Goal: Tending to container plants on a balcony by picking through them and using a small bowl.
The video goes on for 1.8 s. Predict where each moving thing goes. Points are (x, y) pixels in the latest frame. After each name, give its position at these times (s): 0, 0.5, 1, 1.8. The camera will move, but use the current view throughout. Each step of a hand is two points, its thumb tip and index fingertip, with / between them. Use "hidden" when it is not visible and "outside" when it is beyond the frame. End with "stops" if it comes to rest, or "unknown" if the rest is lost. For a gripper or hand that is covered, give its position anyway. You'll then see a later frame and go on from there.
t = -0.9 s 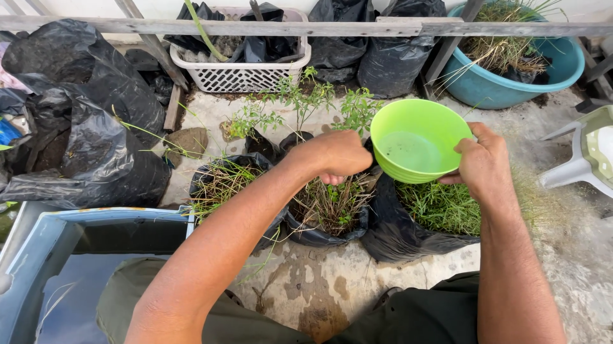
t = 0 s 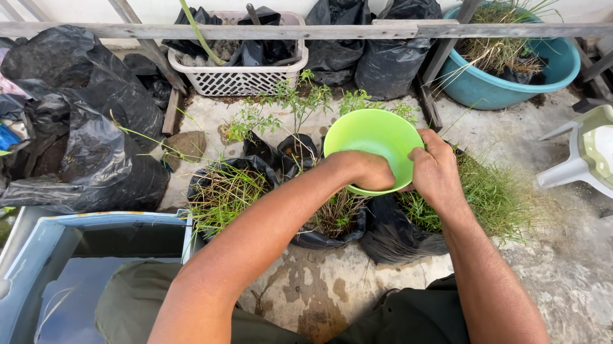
green plastic bowl: (374, 151) (386, 170) (425, 148) (444, 140)
left hand: (404, 183)/(394, 181) (414, 139)/(402, 155) (343, 121)/(329, 132) (387, 125)/(375, 141)
right hand: (417, 151)/(407, 137) (427, 157)/(420, 142) (469, 148)/(458, 137) (486, 144)/(476, 134)

